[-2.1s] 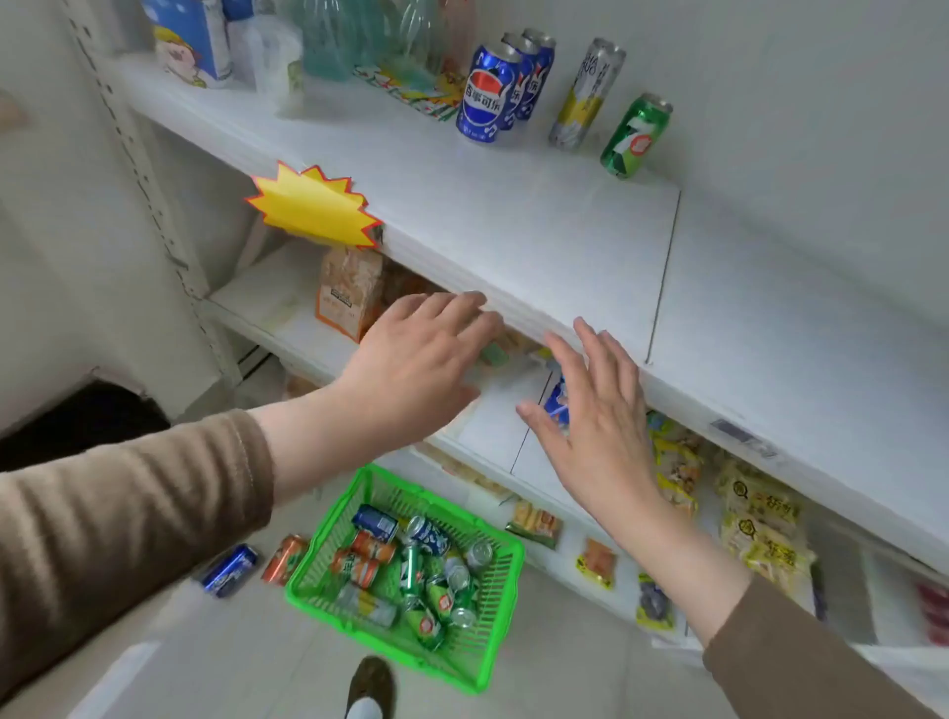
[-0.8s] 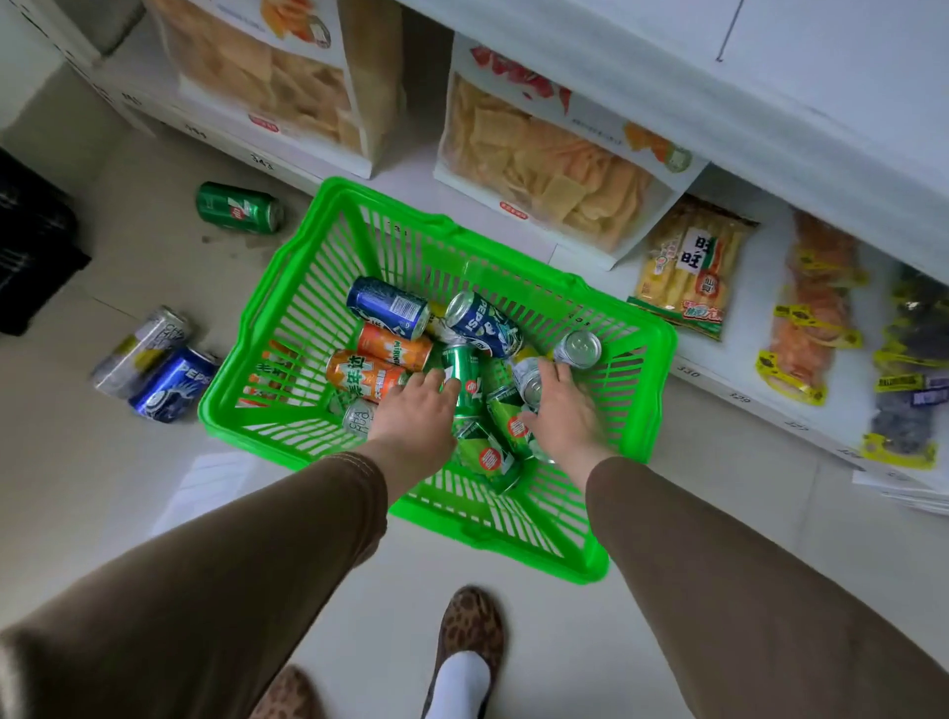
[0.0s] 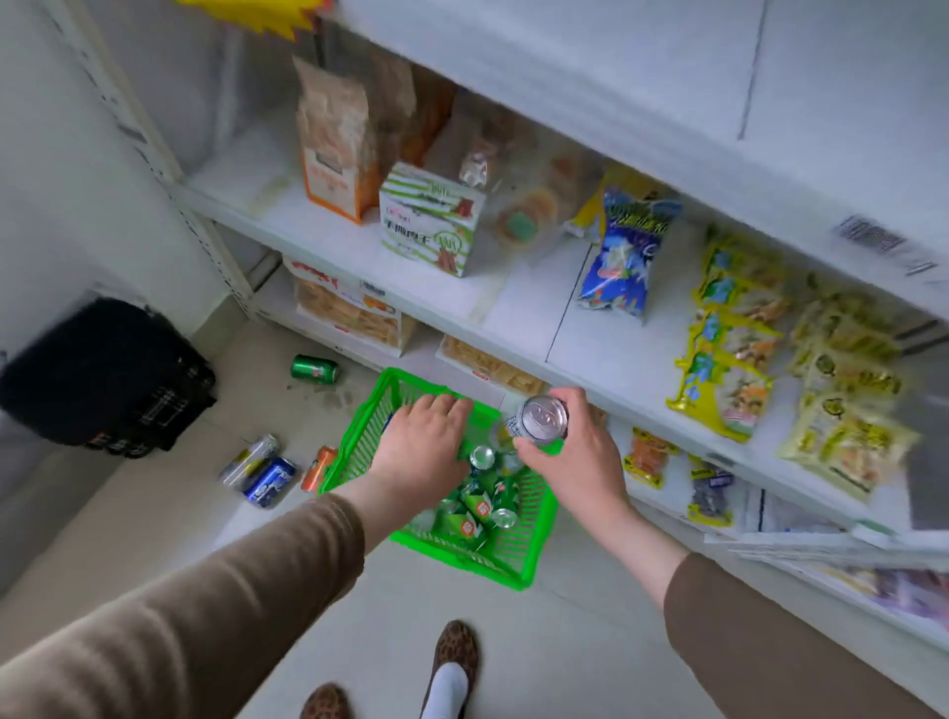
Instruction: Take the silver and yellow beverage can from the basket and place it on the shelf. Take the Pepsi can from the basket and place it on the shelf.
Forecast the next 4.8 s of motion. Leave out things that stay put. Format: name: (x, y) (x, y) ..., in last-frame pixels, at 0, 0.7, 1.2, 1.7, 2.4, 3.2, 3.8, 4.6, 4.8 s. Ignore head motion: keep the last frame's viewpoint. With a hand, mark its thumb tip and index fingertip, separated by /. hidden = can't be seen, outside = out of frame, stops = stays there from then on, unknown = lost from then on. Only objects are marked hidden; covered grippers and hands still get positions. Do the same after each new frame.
silver and yellow can: (534, 421) outside outside outside outside stops
left hand: (470, 460)/(470, 396) (627, 32)/outside outside outside outside outside (445, 122)/outside (398, 484)/(387, 430) (401, 480)/(389, 434)
right hand: (515, 448)/(546, 406) outside outside outside outside outside (527, 113)/outside (430, 470)/(439, 420) (419, 463)/(429, 423)

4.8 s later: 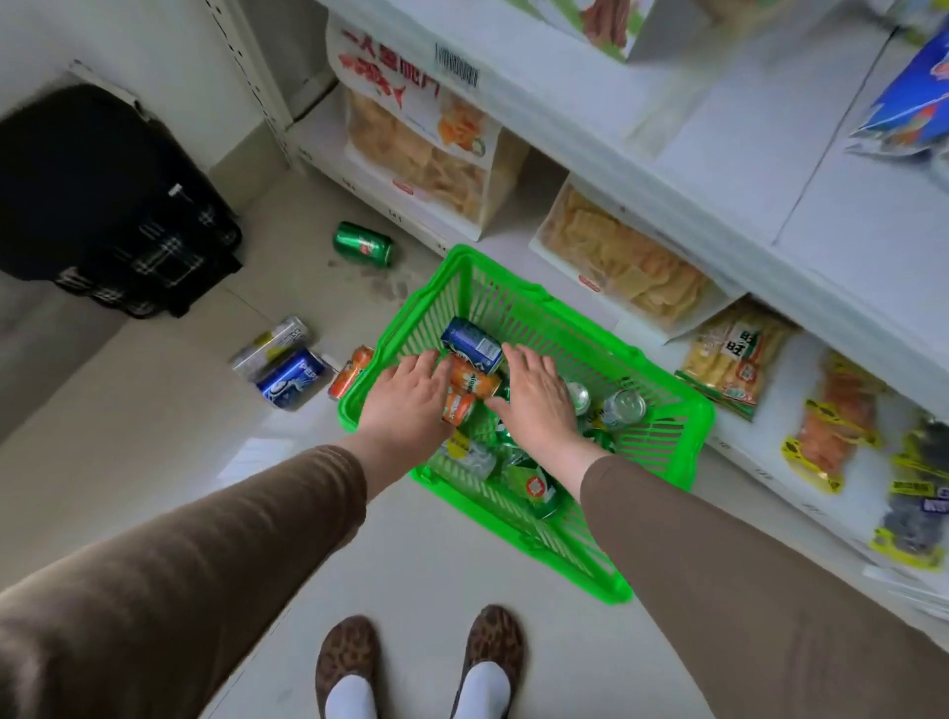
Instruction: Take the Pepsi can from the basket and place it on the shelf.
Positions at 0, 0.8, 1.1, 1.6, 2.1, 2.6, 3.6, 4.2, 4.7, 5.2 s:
blue Pepsi can: (472, 344) (470, 346) (503, 296) hidden hidden hidden hidden hidden hidden hidden
left hand: (458, 418)/(449, 345) (434, 405)/(440, 355) (432, 393)/(428, 309) unknown
right hand: (487, 396)/(511, 341) (462, 372)/(489, 338) (491, 341)/(528, 284) unknown

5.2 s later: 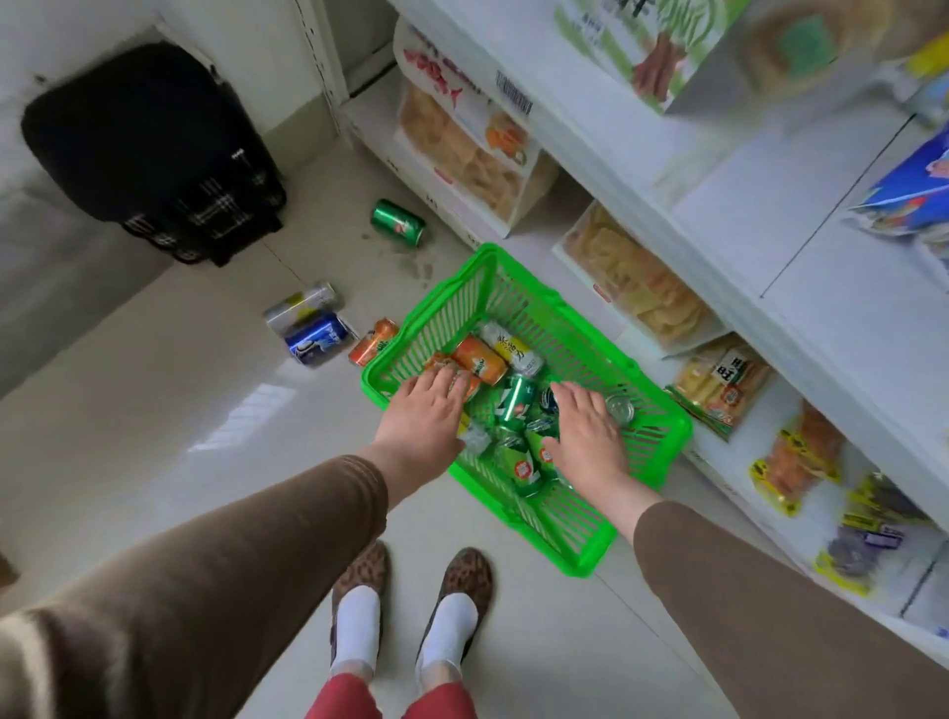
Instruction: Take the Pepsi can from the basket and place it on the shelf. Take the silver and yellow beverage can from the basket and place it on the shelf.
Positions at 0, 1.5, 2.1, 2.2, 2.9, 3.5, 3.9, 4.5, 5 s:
blue Pepsi can: (550, 400) outside hidden hidden hidden hidden hidden hidden hidden
left hand: (469, 434)/(467, 360) (559, 166)/outside unknown
right hand: (543, 437)/(558, 381) outside unknown

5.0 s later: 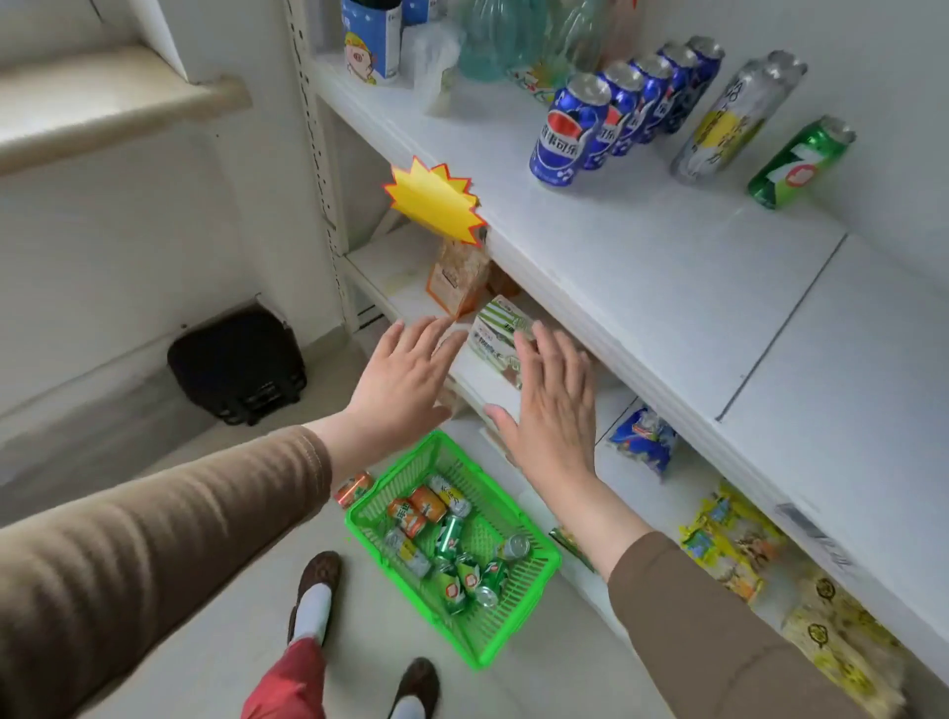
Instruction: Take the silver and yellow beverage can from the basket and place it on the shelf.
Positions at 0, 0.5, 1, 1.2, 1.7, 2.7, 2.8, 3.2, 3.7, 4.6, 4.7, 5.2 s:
silver and yellow can: (449, 497) (449, 497) (449, 497) (449, 497) (442, 493) (466, 456) (484, 429) (657, 301) (680, 223) (696, 144) (697, 143) (704, 134)
left hand: (452, 411)/(462, 327) (419, 529)/(426, 466) (428, 562)/(430, 512) (425, 551)/(429, 508) (421, 524)/(427, 490) (419, 523)/(425, 459) (429, 511)/(434, 432) (548, 387)/(562, 277) (609, 276)/(614, 192) (628, 229)/(647, 161) (630, 228)/(649, 160) (626, 241)/(635, 168)
right hand: (487, 404)/(524, 332) (463, 537)/(483, 482) (463, 553)/(479, 519) (450, 535)/(463, 508) (447, 516)/(462, 498) (437, 500)/(464, 473) (444, 475)/(470, 448) (591, 330)/(625, 304) (630, 242)/(673, 225) (653, 167)/(700, 164) (657, 167)/(701, 165) (660, 181)/(713, 175)

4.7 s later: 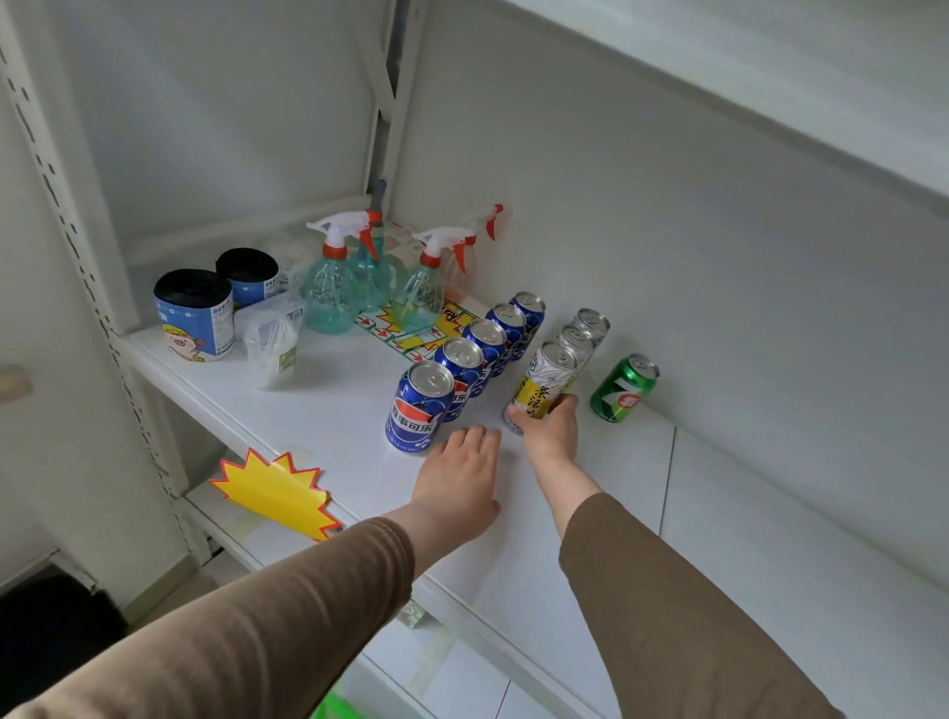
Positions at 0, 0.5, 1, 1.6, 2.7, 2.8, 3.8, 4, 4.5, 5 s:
silver and yellow can: outside outside outside outside outside outside outside (486, 612) (507, 542) (509, 497)
left hand: (496, 490)/(501, 420) (494, 510)/(489, 433) (430, 635)/(419, 536) outside outside outside outside/(333, 653) (393, 679)/(395, 556) (449, 596)/(453, 490) (451, 565)/(446, 473)
right hand: (510, 407)/(548, 398) (515, 429)/(560, 413) (471, 598)/(498, 543) outside outside outside outside/(447, 633) (509, 598)/(492, 519) (520, 546)/(546, 436) (462, 531)/(511, 502)

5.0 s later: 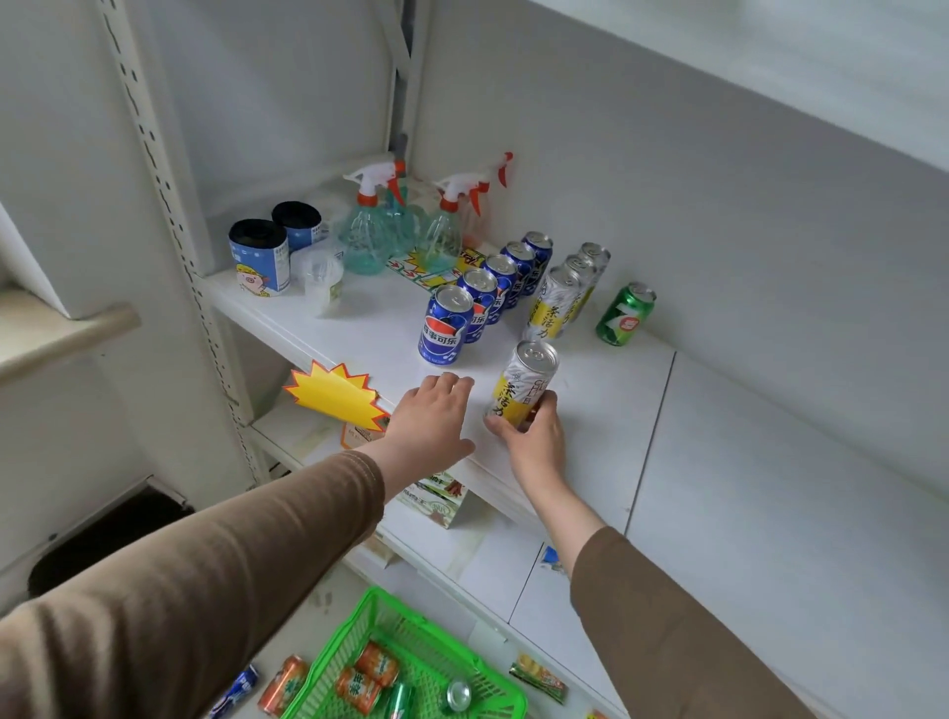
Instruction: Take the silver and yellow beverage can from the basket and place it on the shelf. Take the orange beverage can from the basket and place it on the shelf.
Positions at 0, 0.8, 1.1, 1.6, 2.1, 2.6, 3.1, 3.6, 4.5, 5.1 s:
silver and yellow can: (520, 385) (539, 325) stops
orange soda can: (359, 689) (359, 689) (359, 689) (359, 689) (359, 689) (359, 689) (350, 688) (383, 690) (572, 482) (605, 417)
left hand: (476, 438)/(470, 371) (498, 408)/(490, 351) (483, 426)/(474, 365) (388, 580)/(378, 494) outside/(356, 644) outside/(346, 678) outside/(339, 670) outside/(348, 666) (535, 548)/(520, 438) (574, 474)/(564, 391)
right hand: (484, 416)/(523, 397) (514, 356)/(545, 341) (510, 382)/(554, 359) (407, 576)/(437, 504) (408, 696)/(425, 640) (369, 715)/(377, 678) (346, 708)/(364, 684) outside/(399, 674) (532, 494)/(587, 474) (572, 431)/(618, 412)

